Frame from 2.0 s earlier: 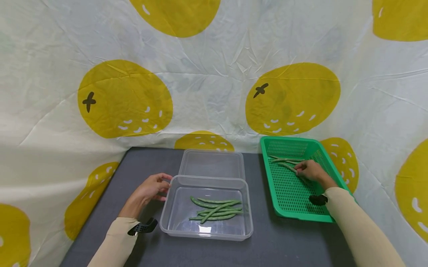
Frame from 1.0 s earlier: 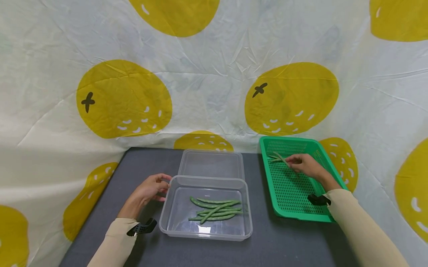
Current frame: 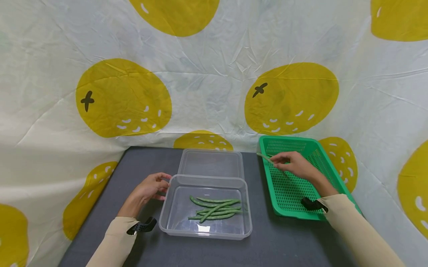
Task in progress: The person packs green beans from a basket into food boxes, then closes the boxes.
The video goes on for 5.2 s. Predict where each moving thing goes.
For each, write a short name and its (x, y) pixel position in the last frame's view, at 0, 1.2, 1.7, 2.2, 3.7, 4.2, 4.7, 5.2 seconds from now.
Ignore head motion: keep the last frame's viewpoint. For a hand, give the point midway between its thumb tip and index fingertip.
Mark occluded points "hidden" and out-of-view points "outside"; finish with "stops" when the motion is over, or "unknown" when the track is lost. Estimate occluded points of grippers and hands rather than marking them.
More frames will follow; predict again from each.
green bean: (274, 163) (244, 175) (233, 183) (225, 191) (216, 200) stops
right hand: (277, 164) (250, 177) (238, 186) (230, 193) (257, 175) (268, 166) (276, 160) (283, 158)

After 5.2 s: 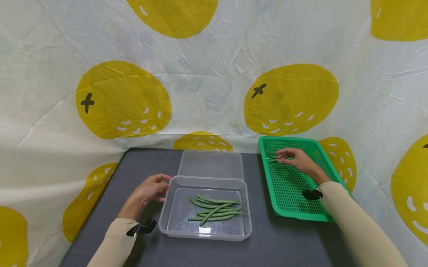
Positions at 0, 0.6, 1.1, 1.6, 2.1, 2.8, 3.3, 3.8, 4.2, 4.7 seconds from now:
green bean: (286, 160) (286, 160) (287, 166) (289, 169) (289, 172) (286, 167) (284, 163) (271, 161) (259, 164) (245, 172)
right hand: (283, 158) (288, 161) (292, 165) (295, 169) (296, 173) (290, 168) (291, 165) (276, 163) (265, 165) (252, 174)

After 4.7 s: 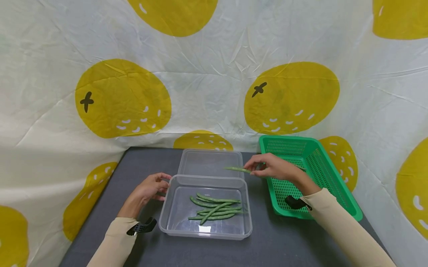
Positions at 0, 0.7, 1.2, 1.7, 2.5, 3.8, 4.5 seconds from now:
green bean: (246, 171) (228, 183) (221, 206) stops
right hand: (253, 173) (236, 185) (235, 189) (250, 178) (271, 162) (290, 160) (293, 166)

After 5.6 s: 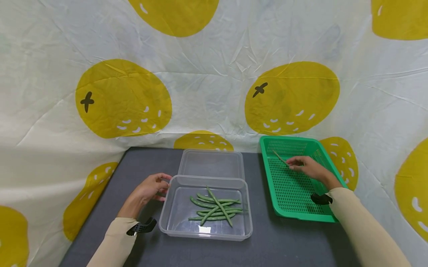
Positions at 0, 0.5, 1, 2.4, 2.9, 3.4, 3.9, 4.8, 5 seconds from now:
green bean: (286, 163) (279, 165) (267, 166) (228, 188) (221, 195) (213, 222) stops
left hand: (174, 183) (173, 183) (174, 183) (174, 183) (174, 183) (174, 183) (174, 183) (179, 152) (179, 152)
right hand: (293, 166) (286, 166) (275, 169) (241, 193) (234, 201) (231, 196) (236, 177) (249, 154) (249, 154)

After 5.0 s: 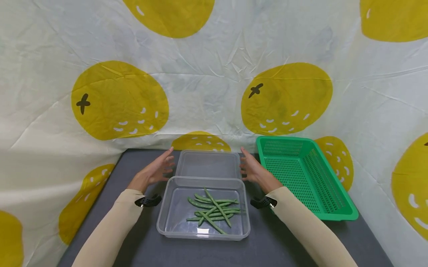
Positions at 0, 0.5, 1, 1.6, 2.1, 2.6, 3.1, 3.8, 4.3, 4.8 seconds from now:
translucent plastic lid: (209, 166) (208, 166) (209, 166) (205, 156) (206, 156) (207, 156) (206, 158) (206, 164) (206, 170) (205, 182)
right hand: (246, 154) (246, 156) (247, 157) (246, 148) (247, 146) (249, 150) (247, 156) (246, 158) (246, 156) (246, 164)

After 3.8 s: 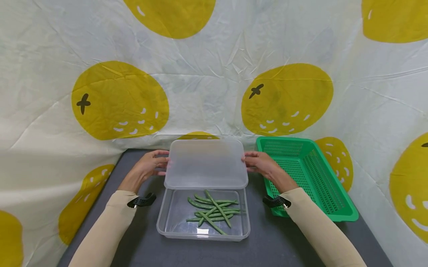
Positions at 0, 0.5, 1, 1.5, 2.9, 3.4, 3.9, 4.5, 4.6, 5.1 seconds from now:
translucent plastic lid: (206, 163) (206, 170) (205, 181) (205, 196) (204, 205) (206, 202) stops
left hand: (173, 156) (172, 159) (171, 168) (172, 181) (173, 182) (173, 182) (172, 188) (170, 205) stops
right hand: (247, 158) (246, 156) (247, 164) (246, 177) (245, 183) (245, 182) (245, 185) (247, 197) (246, 198) (245, 201)

